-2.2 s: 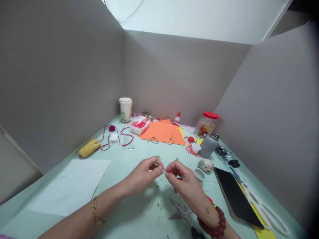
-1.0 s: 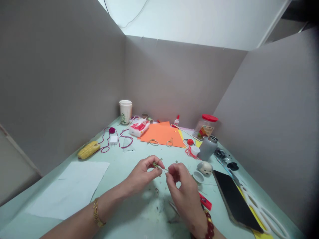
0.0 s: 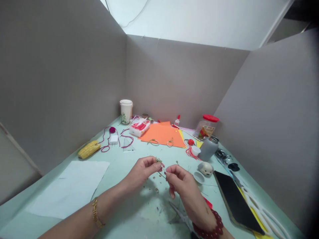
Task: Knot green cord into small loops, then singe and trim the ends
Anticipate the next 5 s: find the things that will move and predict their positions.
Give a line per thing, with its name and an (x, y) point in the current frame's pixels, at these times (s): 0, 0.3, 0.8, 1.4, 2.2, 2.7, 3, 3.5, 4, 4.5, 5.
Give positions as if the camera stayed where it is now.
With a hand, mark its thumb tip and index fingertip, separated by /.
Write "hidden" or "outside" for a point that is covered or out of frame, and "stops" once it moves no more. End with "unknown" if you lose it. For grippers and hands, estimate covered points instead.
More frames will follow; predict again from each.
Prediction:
green braided cord loop: (161, 170) (162, 170) (161, 171) (161, 172) (163, 175) (163, 177) (166, 173) (172, 175) stops
left hand: (163, 164)/(162, 171) (163, 163)/(161, 171) (162, 162)/(162, 169) (161, 162)/(163, 168) (165, 167)/(168, 173) (165, 169)/(164, 168) (164, 166)/(162, 169) (171, 177)/(170, 185) (171, 178)/(170, 183) (169, 181)/(168, 184) (172, 181)/(170, 184)
right hand: (167, 173)/(166, 177) (167, 173)/(166, 176) (165, 174)/(167, 178) (165, 175)/(166, 179) (166, 168)/(167, 180) (168, 167)/(164, 179) (168, 167)/(170, 176) (174, 165)/(177, 173) (175, 164)/(178, 173) (173, 165)/(176, 174) (173, 165)/(176, 175)

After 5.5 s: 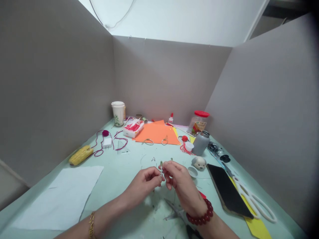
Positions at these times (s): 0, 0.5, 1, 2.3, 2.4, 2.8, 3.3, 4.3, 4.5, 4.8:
left hand: (164, 177)/(160, 184) (159, 175)/(157, 179) (158, 175)/(156, 179) (155, 173)/(155, 176) (156, 172)/(154, 176) (157, 173)/(155, 177) (156, 170)/(155, 175) (152, 164)/(152, 166) stops
right hand: (164, 163)/(165, 173) (161, 164)/(163, 172) (161, 165)/(163, 172) (164, 166)/(157, 170) (164, 166)/(157, 169) (165, 167)/(159, 171) (166, 162)/(161, 159) (165, 161)/(164, 170) stops

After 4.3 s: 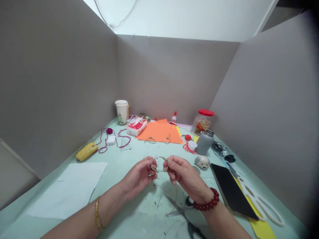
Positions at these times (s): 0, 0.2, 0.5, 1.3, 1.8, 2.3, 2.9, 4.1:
green braided cord loop: (159, 165) (159, 165) (159, 165) (160, 166) (160, 166) (159, 167) (160, 168) (160, 172)
left hand: (155, 161)/(154, 163) (154, 162)/(154, 163) (154, 161)/(155, 164) (158, 163)/(159, 166) (159, 166)/(158, 166) (158, 167)/(157, 166) (159, 167)/(158, 165) (158, 169)/(158, 172)
right hand: (167, 159)/(166, 167) (167, 159)/(165, 166) (165, 163)/(164, 166) (163, 168)/(162, 166) (165, 168)/(164, 170) (163, 170)/(163, 172) (161, 167)/(163, 171) (162, 167)/(166, 173)

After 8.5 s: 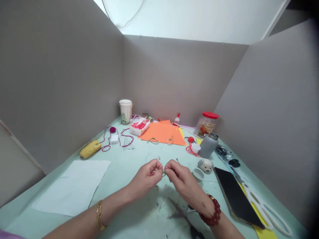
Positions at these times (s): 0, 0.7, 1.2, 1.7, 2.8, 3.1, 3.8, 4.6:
green braided cord loop: (163, 173) (163, 174) (163, 176) (163, 174) (159, 168) (159, 168) (157, 166) (154, 164)
left hand: (162, 172)/(161, 174) (162, 172)/(160, 174) (164, 171)/(160, 175) (163, 171)/(161, 174) (159, 166)/(152, 170) (158, 166)/(153, 170) (156, 163)/(153, 167) (154, 159)/(151, 163)
right hand: (167, 169)/(170, 177) (166, 170)/(169, 179) (166, 169)/(170, 179) (165, 167)/(170, 178) (170, 166)/(170, 176) (171, 164)/(169, 176) (173, 170)/(168, 167) (176, 164)/(173, 160)

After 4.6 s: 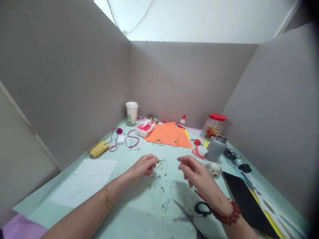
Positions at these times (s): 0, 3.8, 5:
green braided cord loop: (159, 165) (172, 151) (172, 151)
left hand: (159, 160)/(156, 164) (160, 145)/(162, 145) (164, 212)/(168, 213)

